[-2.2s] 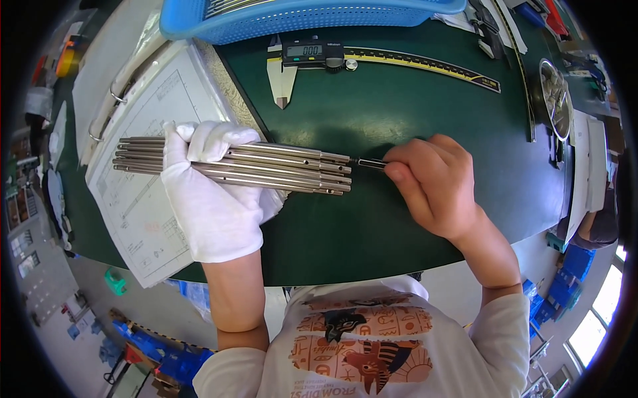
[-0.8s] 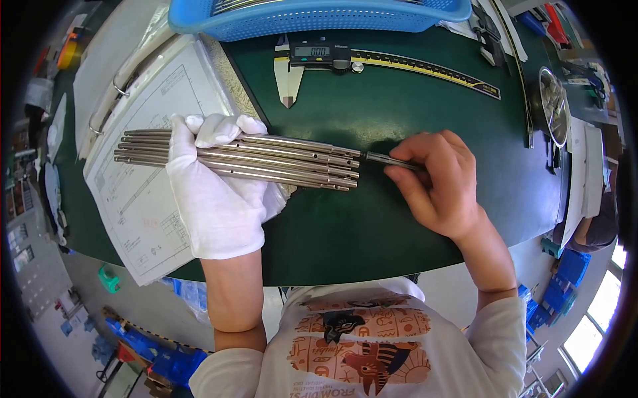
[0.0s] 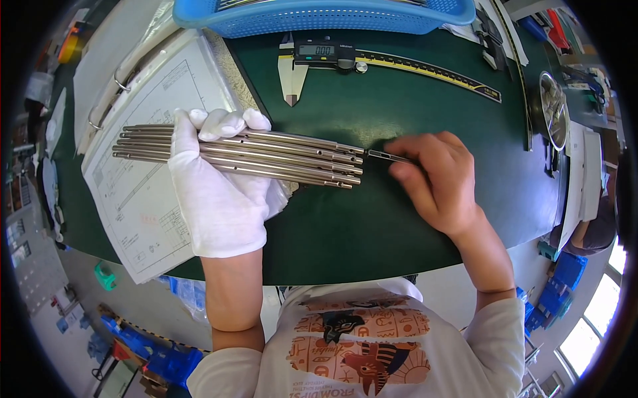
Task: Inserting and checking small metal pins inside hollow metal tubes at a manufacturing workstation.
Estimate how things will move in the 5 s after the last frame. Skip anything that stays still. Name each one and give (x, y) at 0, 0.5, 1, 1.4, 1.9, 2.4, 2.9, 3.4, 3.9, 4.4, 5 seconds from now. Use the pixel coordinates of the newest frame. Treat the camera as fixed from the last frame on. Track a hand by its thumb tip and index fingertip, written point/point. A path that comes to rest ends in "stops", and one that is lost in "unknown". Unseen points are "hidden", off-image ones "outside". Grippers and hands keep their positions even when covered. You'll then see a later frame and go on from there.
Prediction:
bundle of steel tubes: (240, 154) (239, 155) (240, 155) (240, 155) (241, 159) (229, 155) (231, 158) (222, 154) (214, 151) stops
dark-handled plug gauge: (391, 157) (383, 158) (388, 158) (392, 158) (388, 170) (350, 165) (360, 169) (335, 157) (329, 154) (323, 151) (333, 154)
left hand: (176, 113)/(194, 125) (176, 113)/(193, 125) (177, 112)/(195, 124) (177, 112)/(195, 124) (175, 114)/(190, 134) (177, 110)/(188, 135) (177, 119)/(191, 141) (174, 115)/(184, 135) stops
right hand: (387, 168)/(400, 155) (390, 164)/(401, 158) (391, 166)/(402, 160) (386, 171)/(400, 159) (376, 176)/(388, 156) (347, 174)/(360, 150) (348, 176)/(358, 154) (334, 169)/(348, 150) (331, 166)/(342, 151) (328, 163)/(340, 151) (332, 160)/(345, 152)

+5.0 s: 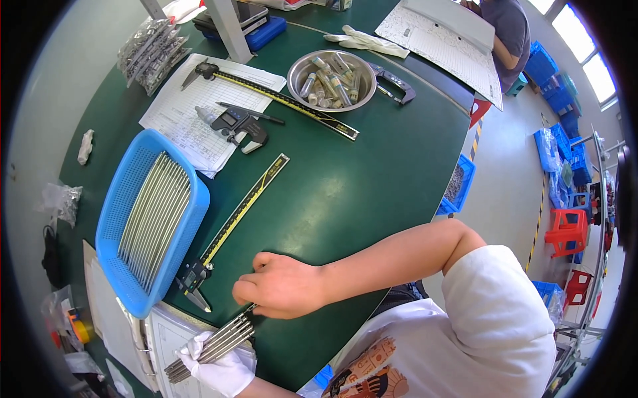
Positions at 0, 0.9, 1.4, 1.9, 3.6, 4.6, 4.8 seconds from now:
bundle of steel tubes: (212, 348) (212, 347) (210, 358) (228, 388) (237, 369) stops
dark-handled plug gauge: (250, 308) (264, 206) (277, 142) stops
smoky translucent plastic vial: hidden hidden hidden hidden (320, 94) (287, 138) (287, 138)
left hand: (178, 347)/(191, 354) (176, 345)/(188, 353) (179, 362)/(186, 361) (198, 386)/(199, 390) (192, 378)/(192, 379) (195, 374)/(195, 370) (199, 375)/(201, 372)
right hand: (251, 313)/(253, 303) (268, 254)/(256, 245) (329, 66)/(330, 64) (332, 84)/(324, 83) (330, 87)/(320, 76) (290, 103)/(281, 100) (305, 59)/(302, 57)

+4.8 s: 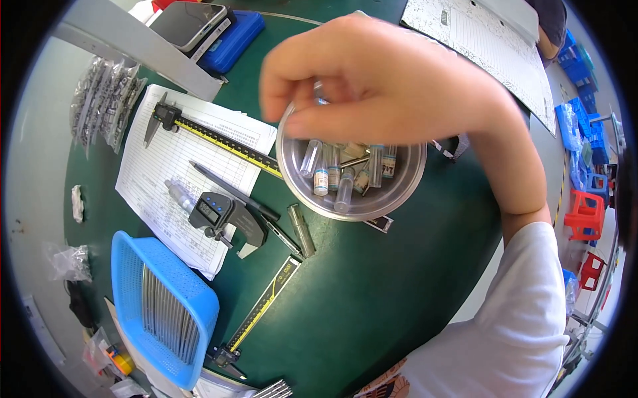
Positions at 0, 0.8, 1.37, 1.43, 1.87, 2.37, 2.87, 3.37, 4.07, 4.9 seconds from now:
bundle of steel tubes: (272, 391) (270, 392) (271, 392) (271, 392) (269, 394) outside (270, 384) (278, 373) stops
clear vial with blue-edged label: hidden (331, 148) (317, 146) (314, 145) (310, 151) (293, 201) (275, 340) (283, 336) (294, 332) (293, 335)
thin steel gauge pin: hidden hidden hidden hidden hidden hidden hidden hidden (276, 338) (280, 355)
left hand: outside/(240, 397) outside outside outside outside outside (249, 373)/(286, 377) (258, 360)/(284, 367) (266, 364)/(288, 370) (260, 363)/(290, 370)
right hand: (301, 134)/(296, 116) (331, 139)/(318, 132) (313, 124)/(305, 118) (311, 126)/(308, 118) (299, 130)/(314, 114) (308, 204)/(288, 187) (253, 375)/(246, 367) (233, 348)/(262, 349) (236, 322)/(256, 329) (235, 345)/(252, 342)

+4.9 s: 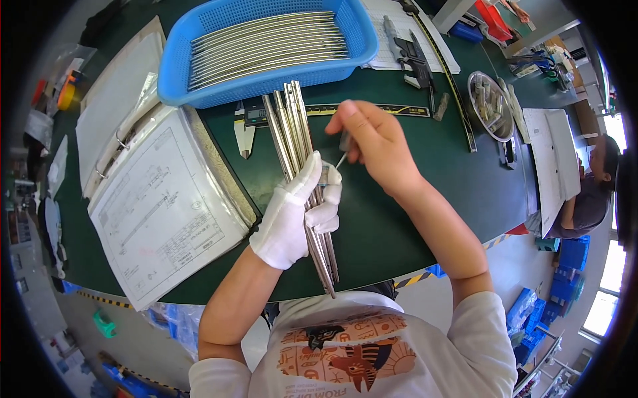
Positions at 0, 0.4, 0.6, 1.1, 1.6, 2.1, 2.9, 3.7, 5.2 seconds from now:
bundle of steel tubes: (303, 185) (300, 185) (306, 185) (308, 180) (263, 157) (276, 152) (209, 123) (330, 99) (350, 105)
clear vial with blue-edged label: (326, 175) (328, 167) (326, 167) (389, 149) (447, 135) stops
thin steel gauge pin: (341, 160) (352, 181) (352, 181) (352, 181) (352, 181) (354, 146) (476, 107) (511, 95) hidden
left hand: (307, 152)/(334, 181) (306, 152)/(333, 181) (310, 155)/(334, 186) (311, 155)/(333, 184) (289, 148)/(301, 184) (311, 155)/(310, 170) (266, 67)/(261, 76) (414, 94)/(360, 85) (412, 113)/(409, 87)
right hand: (339, 105)/(330, 127) (330, 123)/(322, 147) (327, 122)/(320, 154) (315, 141)/(325, 157) (401, 171)/(403, 133) (378, 156)/(358, 133) (494, 185)/(520, 111) (604, 121)/(536, 101) unknown

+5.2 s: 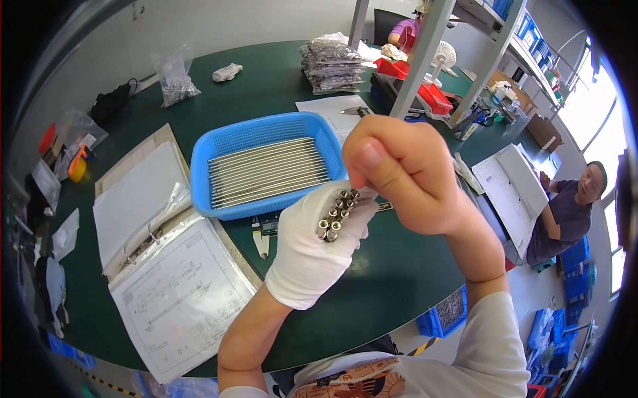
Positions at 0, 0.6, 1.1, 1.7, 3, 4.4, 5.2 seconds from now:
bundle of steel tubes: (337, 216) (323, 217) (318, 214) (316, 207) (308, 203) stops
thin steel gauge pin: hidden (349, 201) (349, 179) (345, 168) (325, 166) (326, 159) (323, 147)
left hand: (370, 214)/(367, 199) (363, 206)/(362, 195) (351, 206)/(355, 178) (352, 205)/(355, 174) (346, 201)/(348, 179) (345, 201)/(348, 174) (348, 194)/(350, 175)
right hand: (360, 147)/(356, 173) (343, 172)/(346, 182) (355, 162)/(359, 160) (350, 142)/(346, 143) (329, 142)/(329, 138) (328, 143)/(327, 137) (332, 149)/(329, 140)

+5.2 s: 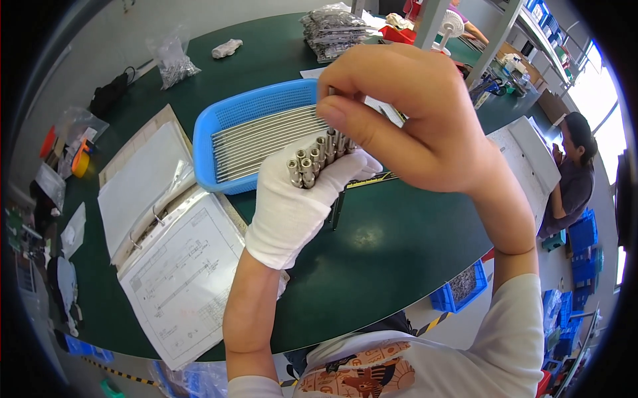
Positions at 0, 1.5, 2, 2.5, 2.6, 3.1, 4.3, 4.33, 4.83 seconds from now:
bundle of steel tubes: (321, 164) (321, 157) (326, 154) (325, 155) (323, 154) (327, 154) (346, 146) stops
thin steel gauge pin: (331, 101) (324, 105) (321, 100) (320, 108) (320, 108) (312, 101) (345, 113) (342, 118) (339, 98)
right hand: (340, 104)/(337, 95) (340, 82)/(325, 82) (341, 81)/(325, 81) (338, 87)/(325, 83) (341, 81)/(328, 77) (329, 77)/(317, 74) (367, 94)/(356, 91) (365, 98)/(354, 95) (354, 83)/(340, 79)

